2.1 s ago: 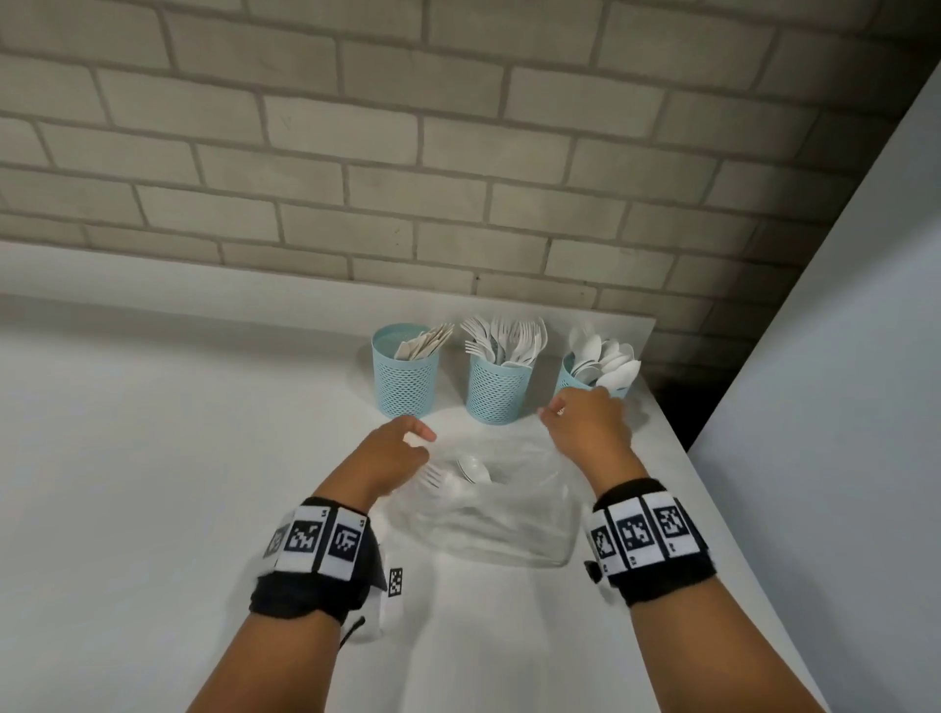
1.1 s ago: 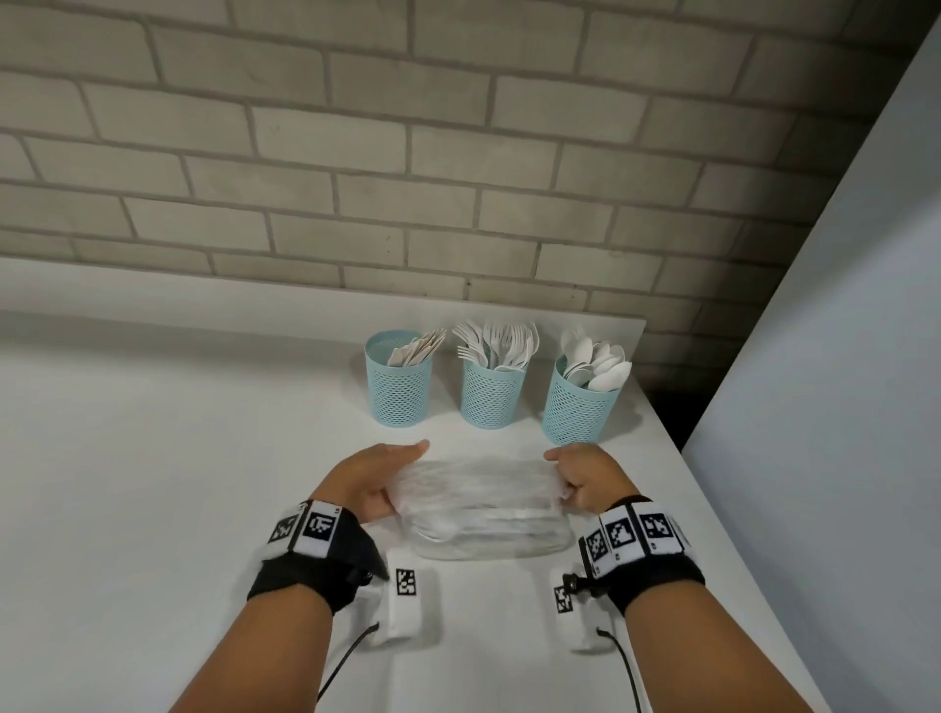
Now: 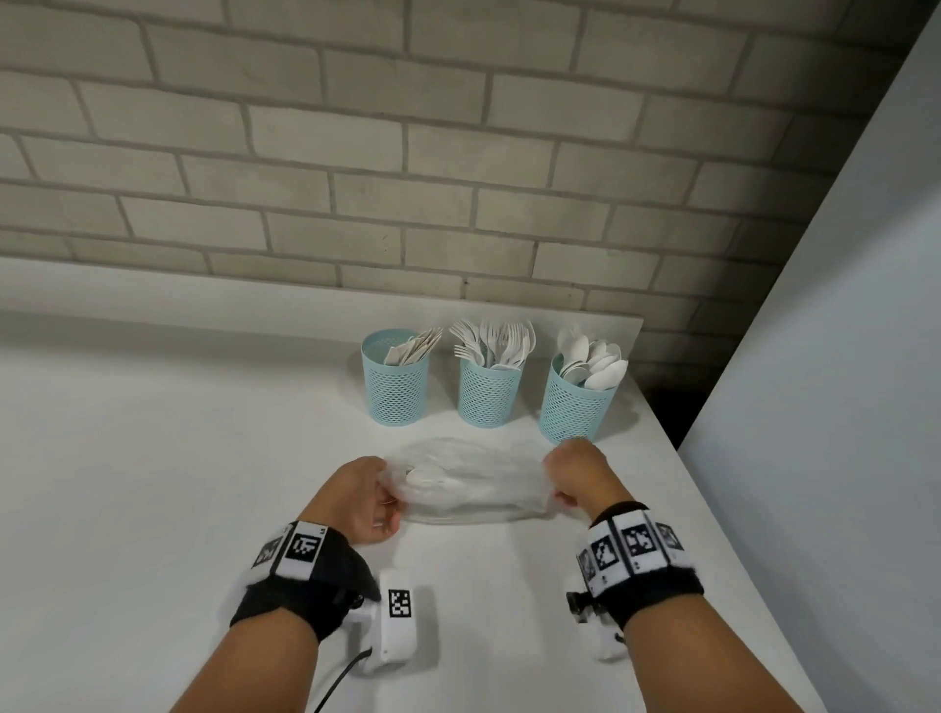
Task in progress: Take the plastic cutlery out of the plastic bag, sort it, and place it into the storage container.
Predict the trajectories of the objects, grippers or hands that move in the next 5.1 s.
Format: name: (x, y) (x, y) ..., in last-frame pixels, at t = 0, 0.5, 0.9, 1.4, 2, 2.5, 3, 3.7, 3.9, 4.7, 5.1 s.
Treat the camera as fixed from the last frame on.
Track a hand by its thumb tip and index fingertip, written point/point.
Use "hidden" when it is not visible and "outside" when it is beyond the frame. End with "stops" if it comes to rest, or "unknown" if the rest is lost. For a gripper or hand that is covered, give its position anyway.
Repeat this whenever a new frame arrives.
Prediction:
clear plastic bag: (469, 481) (468, 483) (457, 494) (463, 499) (468, 497) (489, 491) stops
bunch of white plastic spoons, forks and a knife: hidden hidden hidden (452, 465) (480, 449) (480, 391) (469, 399) (482, 383) (486, 369) (483, 358) (480, 371)
left hand: (390, 469)/(407, 475) (389, 482)/(408, 445) (411, 469)/(416, 427) (419, 467)/(422, 425) (422, 477)/(401, 441) (481, 401)/(504, 425) (478, 420)/(493, 412) (492, 398)/(508, 402) (501, 384)/(515, 392) (485, 368)/(504, 372) (488, 366)/(506, 388)
right hand: (551, 468)/(543, 474) (525, 426)/(515, 431) (473, 465)/(467, 481) (456, 484)/(474, 478) (462, 472)/(478, 456) (462, 381)/(463, 372) (463, 378)/(455, 388) (523, 339)/(523, 334) (607, 277)/(608, 277) (572, 332)/(578, 328) (497, 300)/(493, 295)

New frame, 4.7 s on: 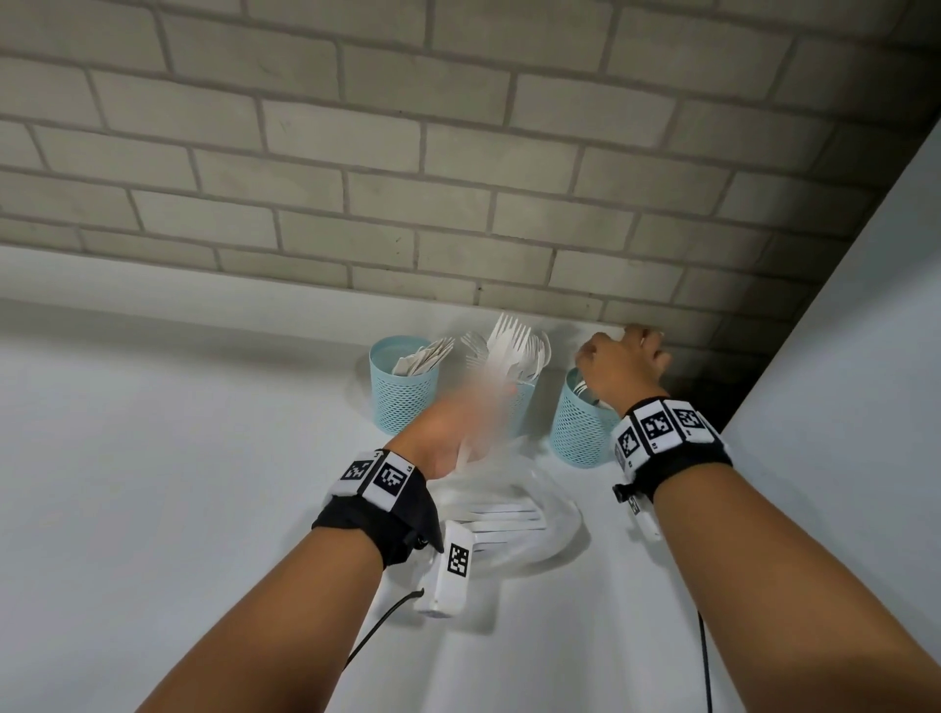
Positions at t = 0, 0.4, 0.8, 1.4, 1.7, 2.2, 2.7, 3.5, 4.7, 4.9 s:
clear plastic bag: (509, 519) (509, 519) (509, 519) (509, 519) (509, 519) (509, 519) (509, 519) (474, 517) (467, 551) (461, 547)
bunch of white plastic spoons, forks and a knife: (496, 373) (492, 387) (491, 392) (449, 374) (445, 381) (451, 375) (472, 288) (430, 358) hidden hidden
left hand: (497, 385)/(517, 389) (501, 383)/(519, 407) (495, 399)/(508, 390) (455, 365)/(484, 379) (441, 363)/(479, 385) (447, 368)/(481, 386) (434, 390)/(431, 421) (433, 488)/(440, 487) (431, 480)/(457, 459) (427, 479)/(456, 457)
right hand: (590, 348)/(595, 343) (513, 313)/(509, 307) (522, 322)/(504, 343) (589, 263)/(583, 272) (520, 320)/(515, 325) (470, 304)/(469, 291) (525, 245)/(512, 246) (450, 324)/(429, 338) (463, 534)/(464, 498) (458, 512)/(465, 496)

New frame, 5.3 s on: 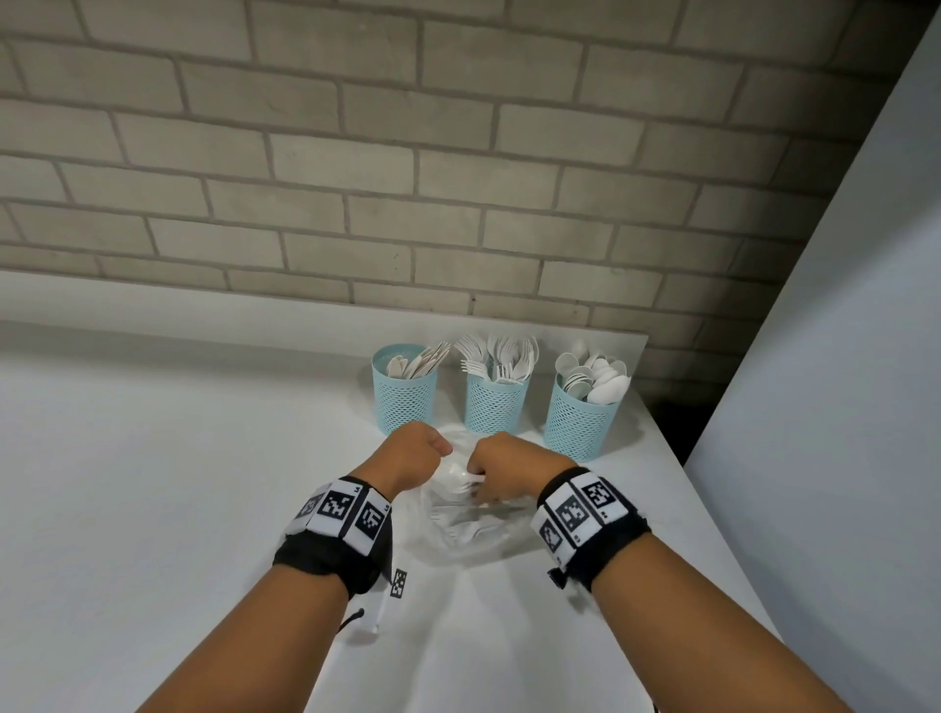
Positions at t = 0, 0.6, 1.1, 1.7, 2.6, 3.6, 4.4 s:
bunch of white plastic forks and a spoon: (469, 484) (487, 380) (464, 392) (478, 388) (470, 401) (532, 329) (489, 364)
left hand: (420, 454)/(449, 445) (472, 395)/(483, 403) (462, 399)/(479, 406) (478, 398)/(494, 400) (467, 399)/(491, 409) (463, 403)/(459, 420) (429, 487)/(449, 460)
right hand: (477, 495)/(494, 490) (475, 370)/(465, 371) (489, 351)/(480, 349) (639, 281)/(641, 279) (504, 332)/(516, 294) (553, 301)/(570, 291) (500, 351)/(489, 351)

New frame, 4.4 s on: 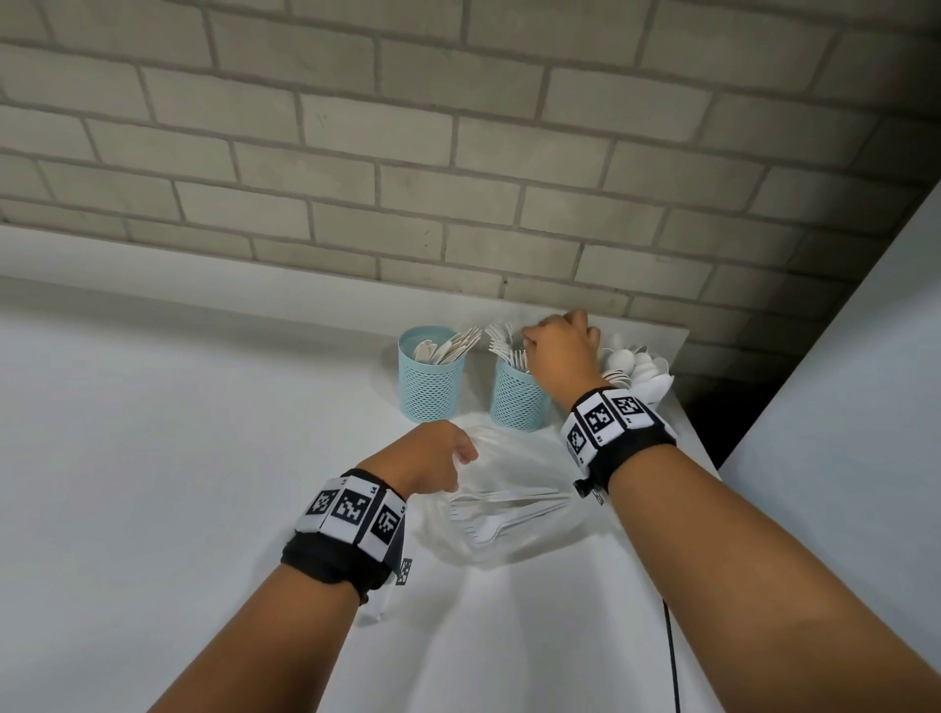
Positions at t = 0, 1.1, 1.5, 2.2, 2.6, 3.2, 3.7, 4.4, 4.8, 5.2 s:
clear plastic bag: (507, 500) (480, 503) (501, 503) stops
bunch of white plastic forks and a knife: hidden (479, 486) (506, 429) (488, 391) (497, 387) (496, 399) (495, 406) (479, 371) (475, 371) (472, 367)
left hand: (453, 479)/(474, 452) (425, 465)/(469, 443) (463, 476)/(467, 437) (489, 391)/(508, 413) (500, 411)/(506, 414) (499, 396)/(498, 432) (489, 396)/(505, 436) (473, 371)/(501, 405) (469, 373)/(497, 408) (463, 363)/(496, 402)
right hand: (534, 340)/(522, 339) (497, 494)/(505, 493) (495, 450)/(495, 444) (482, 387)/(477, 386) (505, 359)/(518, 334) (518, 358)/(506, 352) (528, 363)/(516, 354) (574, 311)/(551, 274) (517, 337)/(514, 334) (490, 286)/(482, 294)

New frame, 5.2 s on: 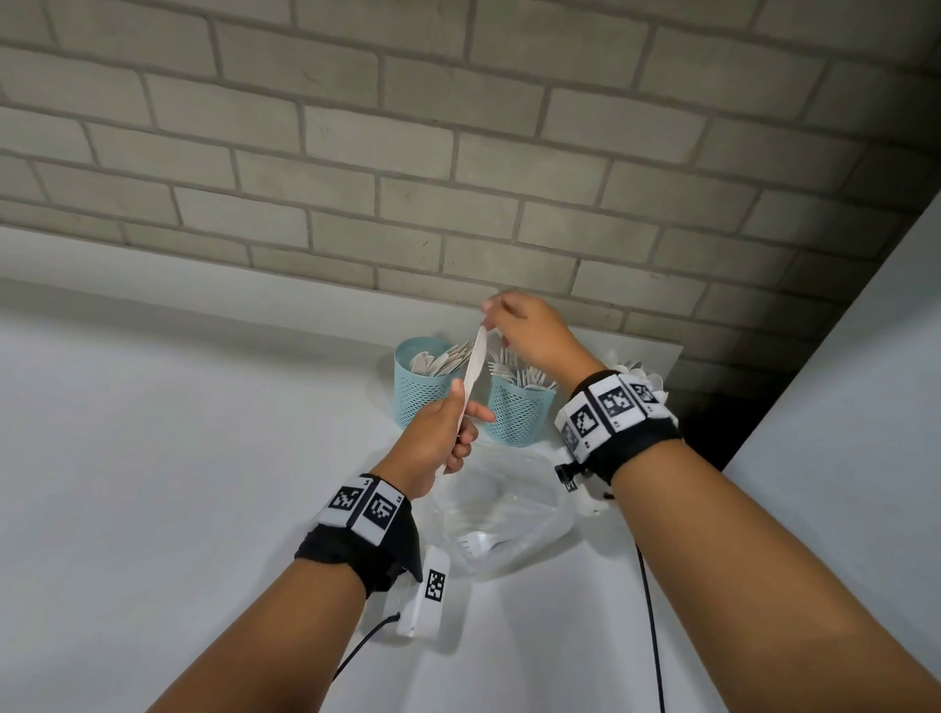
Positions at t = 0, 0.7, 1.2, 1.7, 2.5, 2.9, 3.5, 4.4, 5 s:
clear plastic bag: (501, 510) (501, 510) (501, 510) (470, 533) (479, 526) (476, 527) (486, 506) (494, 515) (494, 526)
bunch of white plastic forks and a knife: (469, 379) (450, 316) hidden hidden hidden hidden hidden hidden hidden
bunch of white plastic knives and forks: (484, 542) (484, 542) (484, 542) (484, 542) (477, 534) (470, 538) (478, 509) (560, 398) (511, 423)
left hand: (460, 375)/(492, 415) (476, 444)/(460, 436) (445, 513)/(464, 472) (451, 563)/(475, 457) (429, 562)/(460, 475) (443, 539)/(468, 488) (467, 505)/(467, 452) (423, 533)/(443, 465) (518, 428)/(530, 441)
right hand: (488, 299)/(481, 307) (481, 271)/(470, 262) (456, 323)/(432, 323) (492, 563)/(488, 527) (495, 555)/(495, 535) (489, 553)/(493, 540) (485, 525)/(491, 530) (546, 375)/(529, 393) (500, 391)/(475, 411)

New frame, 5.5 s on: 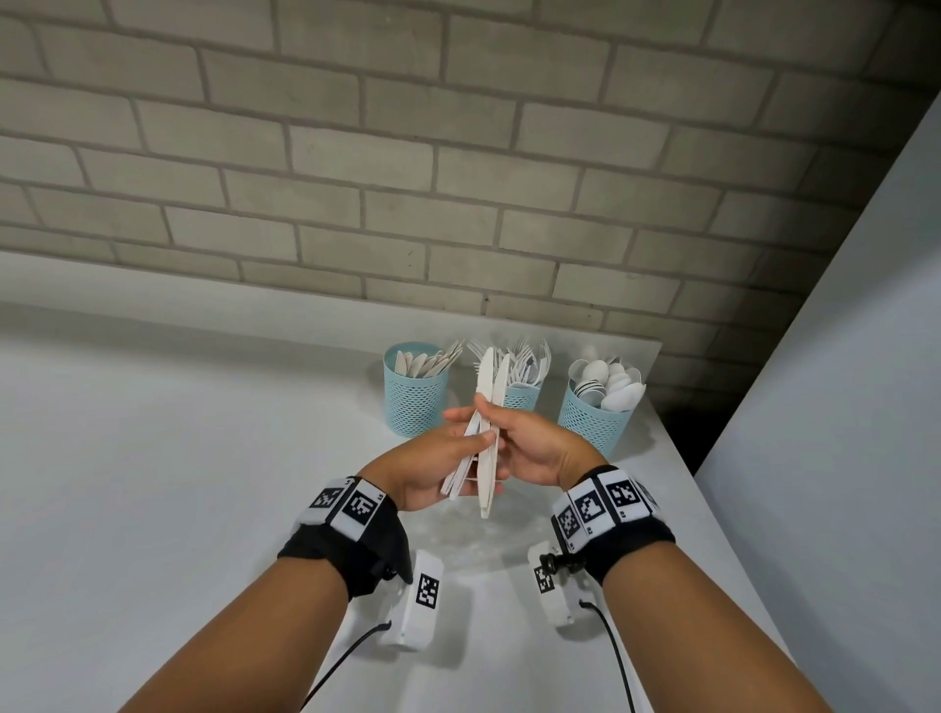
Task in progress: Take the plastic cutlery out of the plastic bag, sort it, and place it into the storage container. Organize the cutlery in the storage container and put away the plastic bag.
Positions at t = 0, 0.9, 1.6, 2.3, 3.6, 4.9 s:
bunch of white plastic knives and forks: (484, 426) (472, 420) (382, 361) (401, 366) (524, 360) hidden
left hand: (496, 434)/(512, 441) (474, 430)/(483, 421) (406, 354)/(415, 355) (400, 360)/(424, 362) (466, 390)/(475, 395) (447, 414)/(391, 360)
right hand: (475, 396)/(442, 415) (482, 380)/(476, 388) (466, 251)/(489, 237) (428, 297)/(421, 304) (557, 325)/(556, 320) (447, 376)/(452, 374)

